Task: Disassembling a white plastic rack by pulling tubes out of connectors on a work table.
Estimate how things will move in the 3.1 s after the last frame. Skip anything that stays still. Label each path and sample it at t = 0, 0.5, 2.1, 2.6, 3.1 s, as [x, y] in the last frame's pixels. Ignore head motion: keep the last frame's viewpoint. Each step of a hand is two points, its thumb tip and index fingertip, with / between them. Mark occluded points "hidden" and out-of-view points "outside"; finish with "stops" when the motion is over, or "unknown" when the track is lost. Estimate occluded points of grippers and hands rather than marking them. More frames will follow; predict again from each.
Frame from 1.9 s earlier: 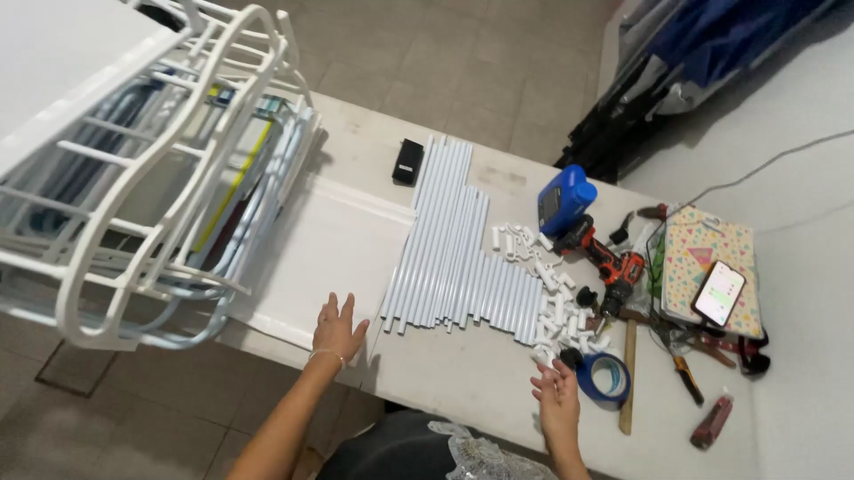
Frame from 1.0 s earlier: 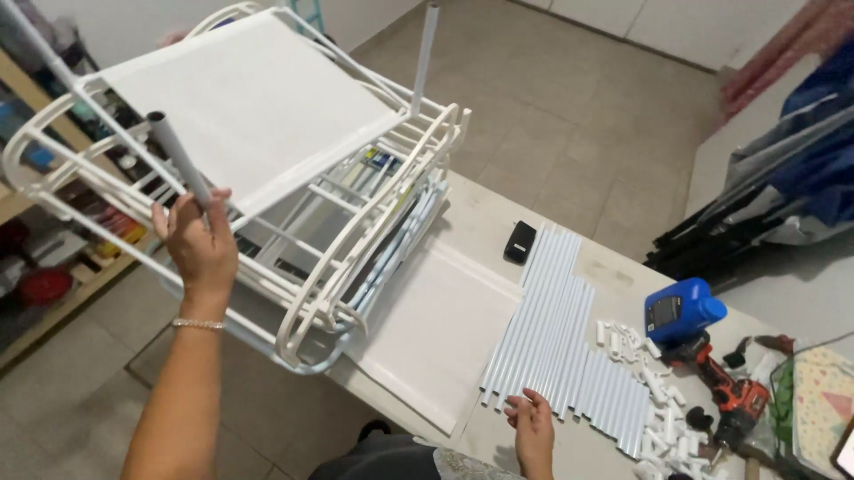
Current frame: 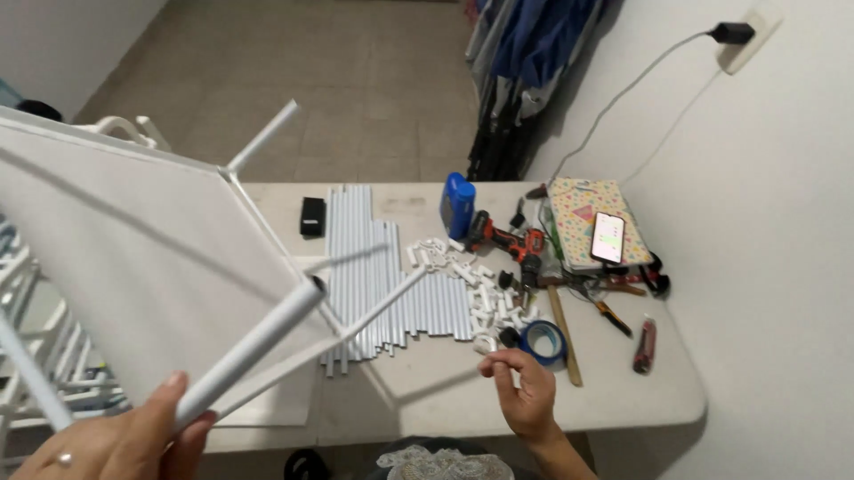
white fabric shelf panel: [153, 267] [270, 332] hidden hidden [210, 392]
L-shaped white tube frame with connectors: [287, 253] [366, 376] hidden hidden hidden
L-shaped white tube frame with connectors: outside [293, 306] hidden hidden [243, 327]
short white tube: [247, 353] [449, 371] [480, 287] [453, 312] [470, 303]
short white tube: [27, 371] [298, 171] hidden hidden [235, 163]
short white tube: [264, 136] [368, 299] hidden hidden [283, 296]
short white tube: [387, 301] hidden hidden hidden [415, 442]
left hand: [196, 415]/[177, 377] [404, 444]/[398, 415] unknown
right hand: [498, 363]/[490, 357] [386, 419]/[380, 397] [478, 295]/[479, 285] [443, 299]/[451, 294] [447, 243]/[451, 223]

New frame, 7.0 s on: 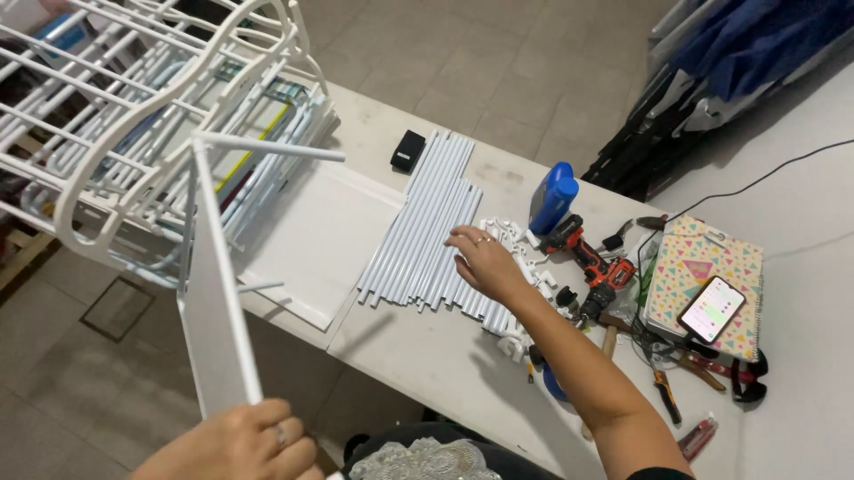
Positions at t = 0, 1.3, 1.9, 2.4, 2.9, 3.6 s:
white fabric shelf panel: [213, 313] [189, 314] [254, 351] [275, 302] [300, 280] [295, 261]
L-shaped white tube frame with connectors: [184, 340] hidden hidden [272, 181] [297, 171] [349, 129]
L-shaped white tube frame with connectors: [227, 273] outside hidden hidden hidden [228, 367]
short white tube: [276, 147] [390, 378] outside [488, 286] [502, 300] [489, 331]
short white tube: [256, 287] [207, 152] [299, 114] [322, 97] [357, 92] [452, 137]
left hand: [298, 471]/[293, 470] [278, 470]/[254, 414] outside outside [305, 469]/[304, 459] [277, 451]/[280, 433]
right hand: [458, 259]/[447, 244] [283, 434]/[323, 407] outside [484, 294]/[484, 286] [492, 284]/[505, 285] [427, 152]/[448, 119]

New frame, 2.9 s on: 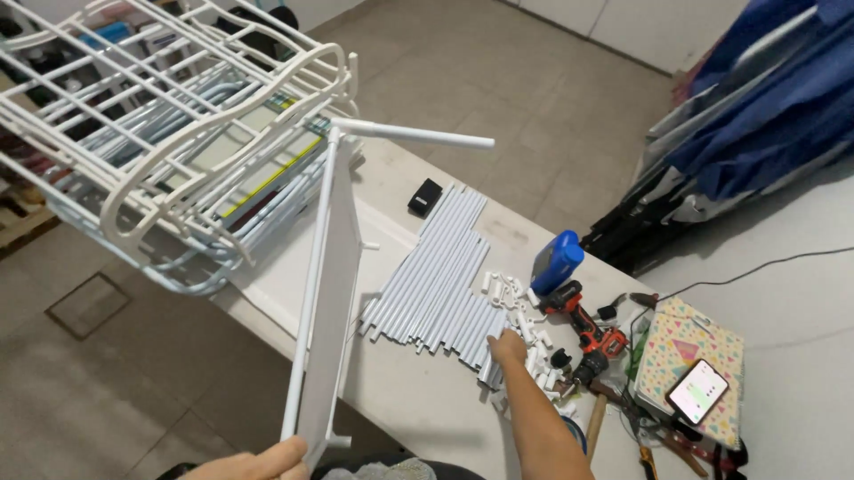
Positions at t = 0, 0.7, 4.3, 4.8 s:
white fabric shelf panel: [334, 293] [334, 275] [369, 335] [299, 422]
L-shaped white tube frame with connectors: [352, 193] [409, 165] [395, 204] [295, 351]
L-shaped white tube frame with connectors: hidden [250, 369] [356, 463] outside
short white tube: [494, 349] [508, 367] stops
short white tube: [420, 135] [496, 186] hidden hidden
left hand: outside/[310, 476] [275, 467]/[280, 449] [205, 406]/[221, 358] unknown
right hand: [487, 331]/[498, 335] [473, 196]/[493, 170] [519, 389]/[520, 378] [459, 461]/[438, 444]

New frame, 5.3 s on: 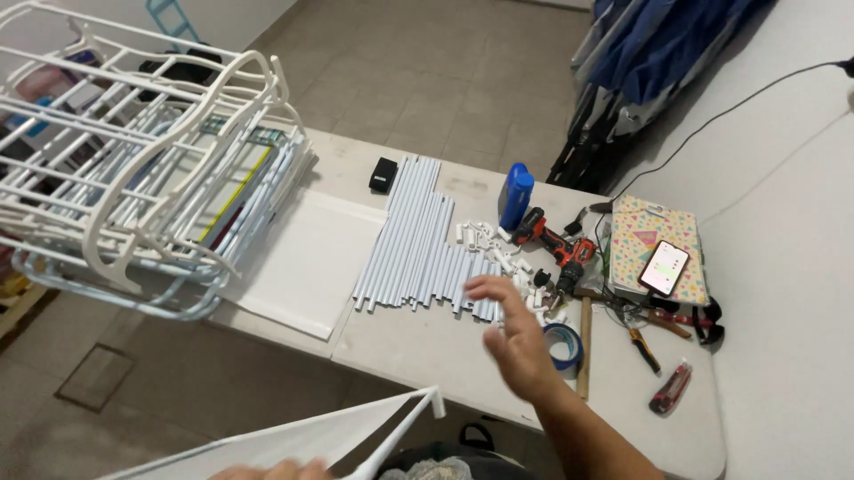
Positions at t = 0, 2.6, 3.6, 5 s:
white fabric shelf panel: [287, 447] [452, 363] [421, 236] [357, 248]
L-shaped white tube frame with connectors: hidden [263, 403] [198, 340] [214, 275]
L-shaped white tube frame with connectors: [394, 437] [554, 341] [565, 195] [533, 219]
left hand: [373, 447]/[360, 438] [231, 468]/[156, 426] [298, 371]/[315, 397] [288, 361]/[302, 388]
right hand: [490, 330]/[466, 300] [620, 259]/[633, 251] [540, 297]/[532, 328] [532, 291]/[537, 317]

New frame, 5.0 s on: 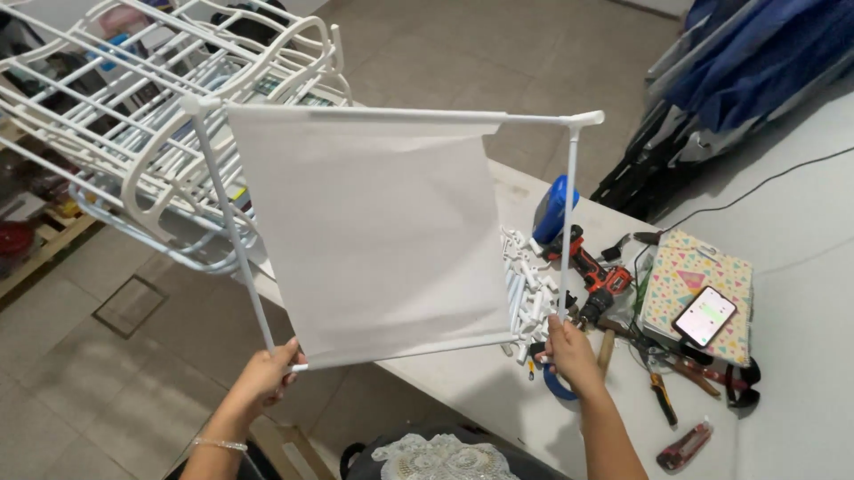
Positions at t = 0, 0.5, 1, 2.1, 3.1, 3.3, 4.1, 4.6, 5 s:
white fabric shelf panel: [380, 237] [419, 281] [420, 299] [497, 293] [514, 238] [506, 245] [490, 288] [505, 264] [497, 231]
L-shaped white tube frame with connectors: [237, 240] [279, 265] [318, 294] [401, 260] [399, 197] [373, 191] [368, 191] [345, 192] [369, 185]
L-shaped white tube frame with connectors: [567, 240] [588, 298] [574, 354] [687, 406] [679, 318] [667, 338] [603, 330] [663, 348] [679, 347]
left hand: [294, 336]/[303, 364] [311, 363]/[312, 383] [325, 375]/[333, 384] [392, 356]/[394, 346] [399, 327]/[402, 318] [388, 324]/[391, 318] [374, 320]/[377, 316] [375, 324]/[376, 321] [387, 327]/[383, 329]
right hand: [551, 314]/[551, 342] [583, 366]/[581, 392] [565, 415]/[560, 439] outside [594, 396]/[583, 410] [588, 402]/[580, 403] [574, 404]/[572, 405] [582, 403]/[587, 392] [591, 398]/[587, 404]

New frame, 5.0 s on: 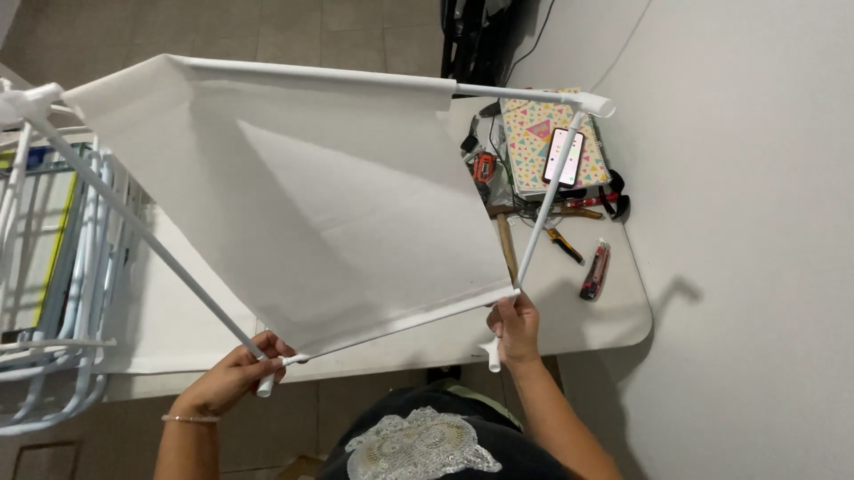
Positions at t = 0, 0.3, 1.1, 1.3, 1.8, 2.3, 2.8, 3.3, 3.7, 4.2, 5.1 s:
white fabric shelf panel: [334, 200] [374, 214] [407, 256] [407, 265] [457, 251] [570, 189] [478, 238] [459, 240] [365, 281] [265, 371] [192, 307]
L-shaped white tube frame with connectors: [147, 240] [179, 246] [273, 254] [274, 255] [188, 268] [232, 289] [323, 246] [297, 290] stops
L-shaped white tube frame with connectors: [544, 213] [551, 208] [534, 231] [529, 249] [576, 222] [765, 178] [672, 207] [638, 222] [543, 250] [488, 287] [536, 271]
left hand: [283, 361]/[281, 365] [295, 361]/[291, 355] [305, 349]/[302, 338] [305, 356]/[300, 346] [226, 389]/[221, 376] [270, 379]/[264, 366] [341, 319]/[339, 317] [310, 240]/[339, 246] [257, 284]/[271, 285] [155, 361]/[163, 376] [96, 269]/[107, 282]
right hand: [501, 299]/[501, 304] [509, 298]/[517, 298] [520, 299]/[531, 301] [516, 309]/[528, 311] [572, 295]/[576, 296] [700, 275]/[705, 278] [641, 290]/[641, 292] [603, 302]/[609, 305] [527, 332]/[527, 337] [498, 338]/[484, 356] [527, 324]/[508, 345]

